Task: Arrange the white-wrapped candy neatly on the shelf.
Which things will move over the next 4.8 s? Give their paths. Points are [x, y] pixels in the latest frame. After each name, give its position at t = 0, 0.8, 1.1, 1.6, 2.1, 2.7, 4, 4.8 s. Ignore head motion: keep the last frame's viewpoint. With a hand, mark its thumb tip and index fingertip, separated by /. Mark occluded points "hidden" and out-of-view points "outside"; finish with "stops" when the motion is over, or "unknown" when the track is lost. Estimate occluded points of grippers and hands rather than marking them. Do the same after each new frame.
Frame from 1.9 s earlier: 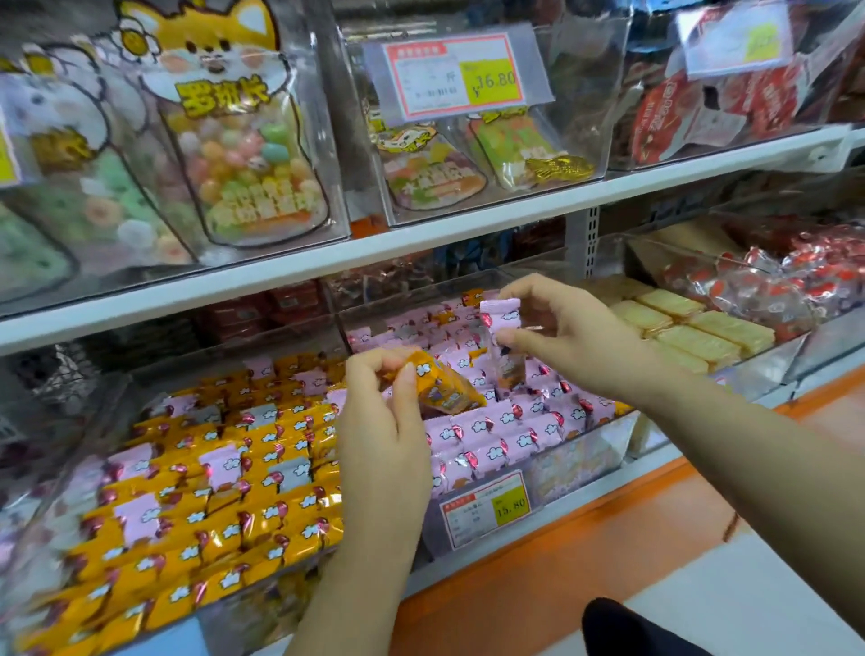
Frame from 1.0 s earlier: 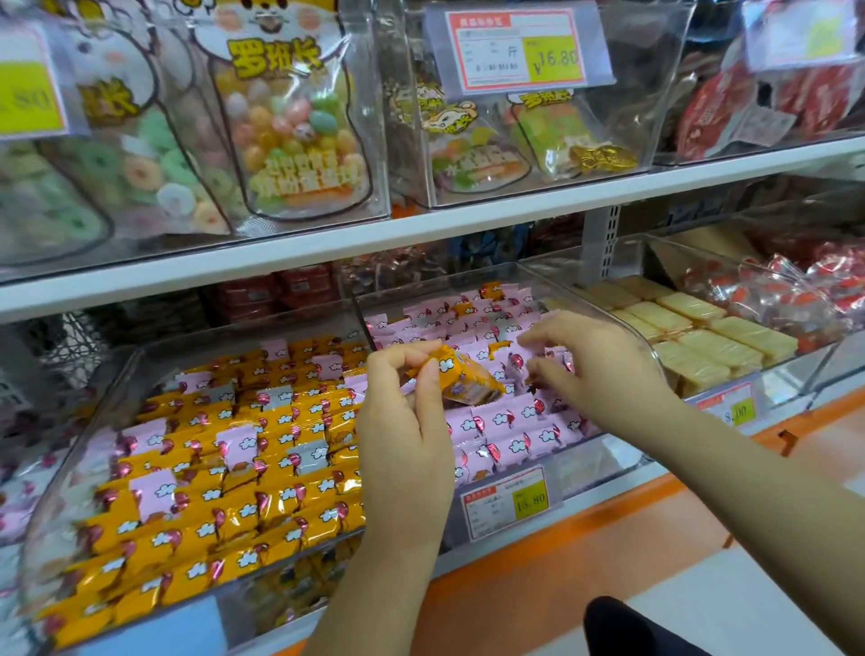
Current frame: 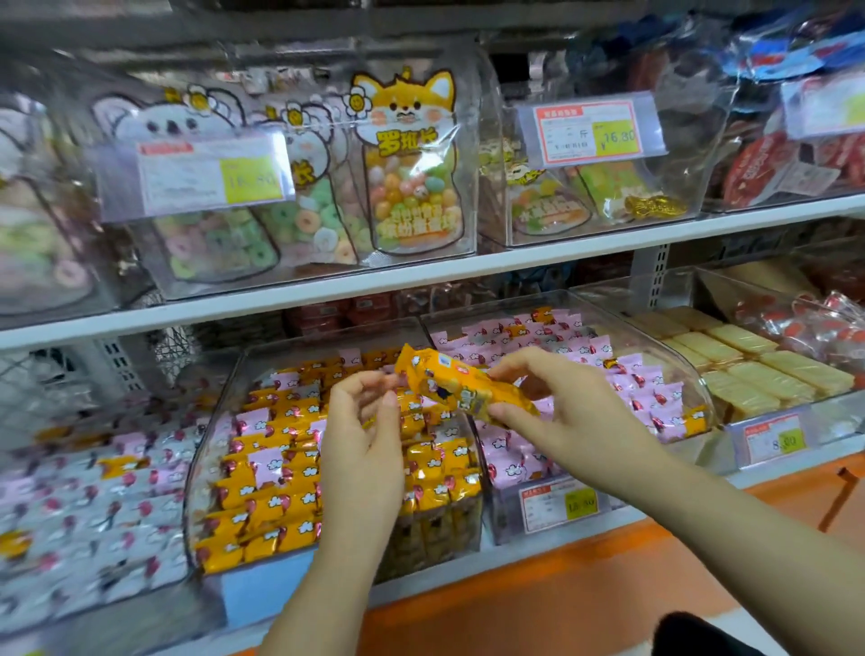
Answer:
orange-wrapped candy: [462, 385] [431, 391] [417, 389] [369, 393] [345, 412] [354, 425] [366, 450] hidden
white-wrapped candy: [389, 436] [379, 423] [323, 408] [289, 452] [199, 442] [206, 438] [295, 463] [321, 398]
left hand: [391, 389]/[393, 371] [366, 390]/[372, 401] [285, 366]/[298, 369] [259, 413]/[257, 369] [345, 416]/[339, 367] [345, 422]/[351, 378] [270, 415]/[292, 378] [337, 412]/[321, 365]
right hand: [486, 405]/[484, 379] [448, 405]/[446, 380] [441, 405]/[439, 375] [397, 423]/[385, 381] [413, 413]/[407, 368] [438, 418]/[436, 364] [438, 416]/[432, 363] [409, 426]/[409, 349]

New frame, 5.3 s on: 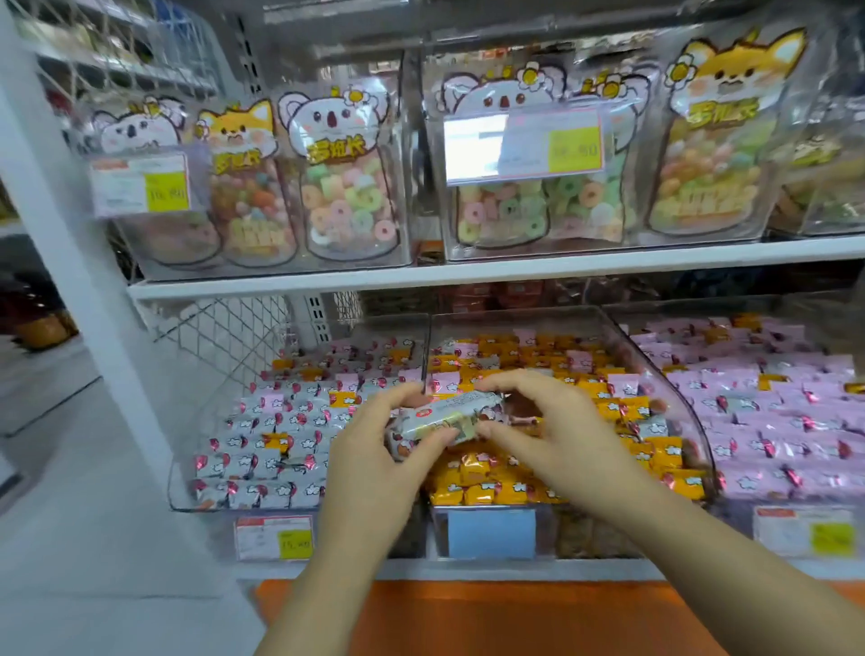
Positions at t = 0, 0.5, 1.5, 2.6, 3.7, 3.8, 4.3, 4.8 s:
white-wrapped candy: [446, 421] [345, 401] hidden [303, 402] [244, 421] [246, 420] hidden hidden
orange-wrapped candy: [276, 441] [275, 441] [273, 442] [336, 436] [321, 445] [320, 446] [322, 447] [351, 433]
left hand: [454, 427]/[434, 390] [301, 417]/[292, 387] [243, 449]/[237, 401] [295, 433]/[308, 423] [241, 401]/[202, 358] [257, 406]/[227, 363] [273, 425]/[266, 389] [279, 441]/[290, 416]
right hand: [473, 421]/[465, 377] [356, 405]/[367, 376] [266, 422]/[275, 427] [326, 399]/[327, 379] [297, 453]/[287, 436] [295, 450]/[285, 431] [296, 453]/[285, 433] [357, 442]/[360, 414]

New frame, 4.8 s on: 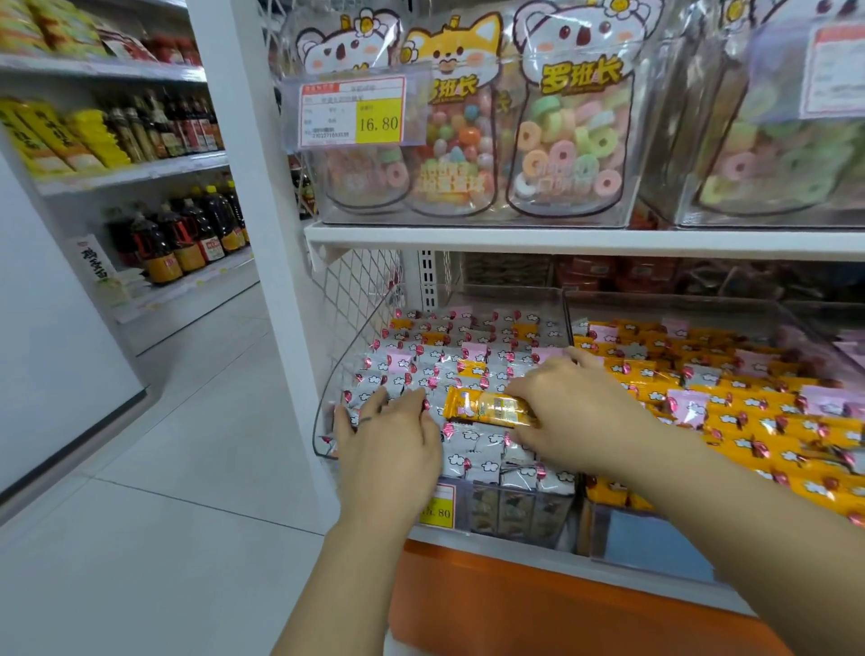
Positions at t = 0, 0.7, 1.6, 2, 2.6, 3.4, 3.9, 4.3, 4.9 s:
orange-wrapped candy: [489, 407] [684, 404] outside outside outside outside outside outside [856, 428]
white-wrapped candy: [852, 460] [852, 460] hidden hidden hidden hidden [851, 420] [827, 388] [740, 414]
left hand: [421, 403]/[426, 380] [657, 409]/[657, 383] outside outside outside outside [855, 395]/[852, 418] [795, 334]/[814, 364] [693, 362]/[714, 388]
right hand: [501, 417]/[500, 388] [691, 429]/[694, 327] outside outside outside outside outside outside [854, 413]/[831, 382]

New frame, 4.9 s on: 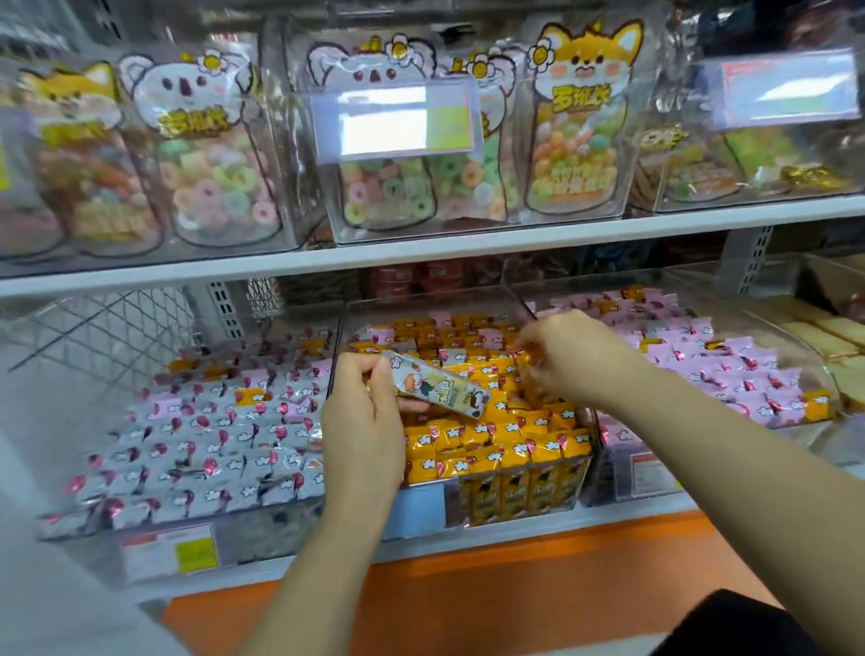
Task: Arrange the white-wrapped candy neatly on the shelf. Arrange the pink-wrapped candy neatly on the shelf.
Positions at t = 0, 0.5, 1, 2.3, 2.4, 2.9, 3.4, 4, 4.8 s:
white-wrapped candy: [437, 385] [421, 389] [350, 401] [121, 415] [108, 425] [95, 445] [75, 460] [72, 519] hidden
left hand: [384, 353]/[399, 371] [371, 363]/[386, 376] [297, 384]/[315, 393] [57, 540]/[109, 495] [70, 535]/[117, 489] [69, 520]/[74, 480] [33, 529]/[52, 488] [26, 544]/[69, 478] [135, 457]/[162, 422]
right hand: [524, 364]/[514, 344] [529, 383]/[520, 361] [337, 413]/[322, 353] [113, 420]/[129, 372] [105, 421]/[120, 382] [80, 439]/[93, 395] [56, 459]/[64, 415] [98, 511]/[65, 511] [289, 395]/[281, 365]

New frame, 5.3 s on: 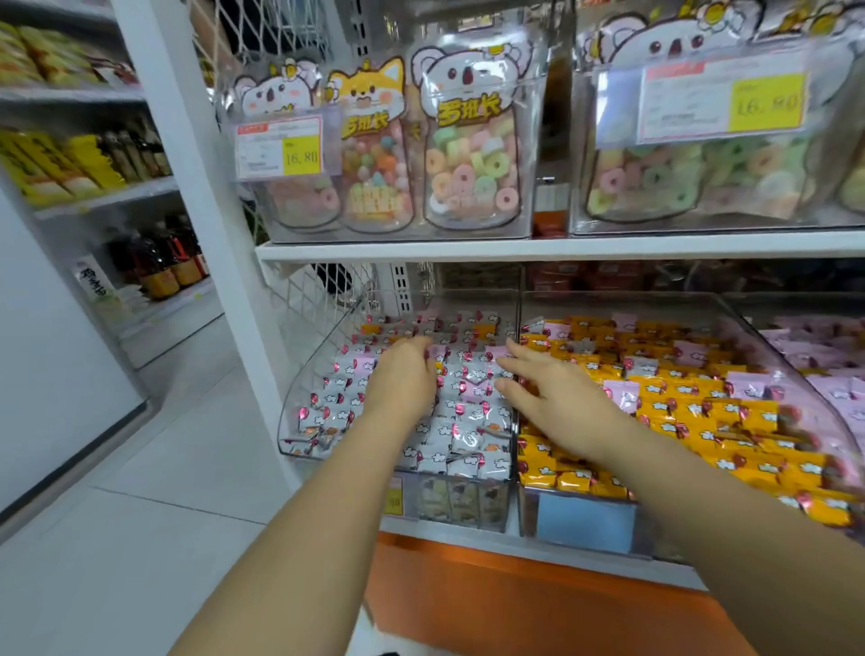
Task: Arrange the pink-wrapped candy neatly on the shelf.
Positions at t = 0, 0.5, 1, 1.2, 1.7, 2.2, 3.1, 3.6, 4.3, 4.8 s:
orange-wrapped candy: [438, 365] [435, 369] [432, 346] [479, 355] [677, 378] [794, 401] [815, 407] [779, 417] [619, 374] [622, 370]
pink-wrapped candy: [620, 395] [620, 395] [620, 395] [620, 395] [620, 395] [620, 395] [693, 342] [861, 370] stops
left hand: [425, 354]/[432, 341] [419, 365]/[428, 364] [420, 320]/[426, 322] [452, 322]/[463, 316] [650, 331]/[667, 316] [617, 385]/[620, 360] [652, 350]/[628, 326] [779, 400]/[770, 354] [615, 357]/[614, 337] [636, 336]/[622, 316]
right hand: [492, 378]/[490, 346] [491, 376]/[487, 345] [490, 375]/[486, 342] [489, 383]/[492, 338] [667, 403]/[665, 361] [794, 414]/[799, 371] [817, 425]/[844, 396] [791, 435]/[788, 392] [818, 434]/[793, 385] [819, 433]/[794, 385]

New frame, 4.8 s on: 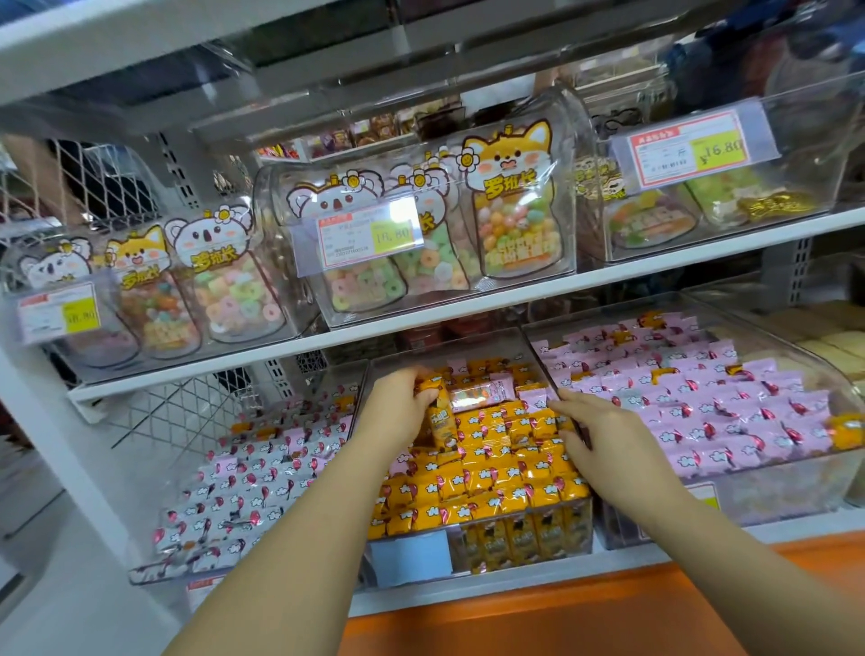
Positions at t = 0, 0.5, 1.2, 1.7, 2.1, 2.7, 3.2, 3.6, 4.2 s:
orange-wrapped candy: [438, 413] [446, 436] hidden hidden hidden hidden hidden hidden hidden
pink-wrapped candy: [478, 395] [478, 395] [479, 395] [502, 380] [703, 390] [804, 372] [759, 375] hidden hidden
white-wrapped candy: [630, 401] [630, 401] [630, 401] [623, 397] [617, 394] [611, 390] [629, 366] [565, 386] [294, 446]
left hand: [436, 383]/[429, 368] [452, 437]/[455, 425] [449, 405]/[434, 378] [464, 378]/[453, 366] [625, 380]/[605, 365] [631, 387]/[621, 388] [596, 330]/[603, 337] [528, 364]/[543, 367] [260, 450]/[266, 434]
right hand: [561, 427]/[545, 394] [563, 426]/[545, 393] [562, 424]/[543, 390] [560, 431]/[537, 395] [700, 411]/[698, 362] [736, 401]/[754, 373] [722, 412]/[735, 378] [601, 398]/[601, 347] [313, 456]/[292, 420]

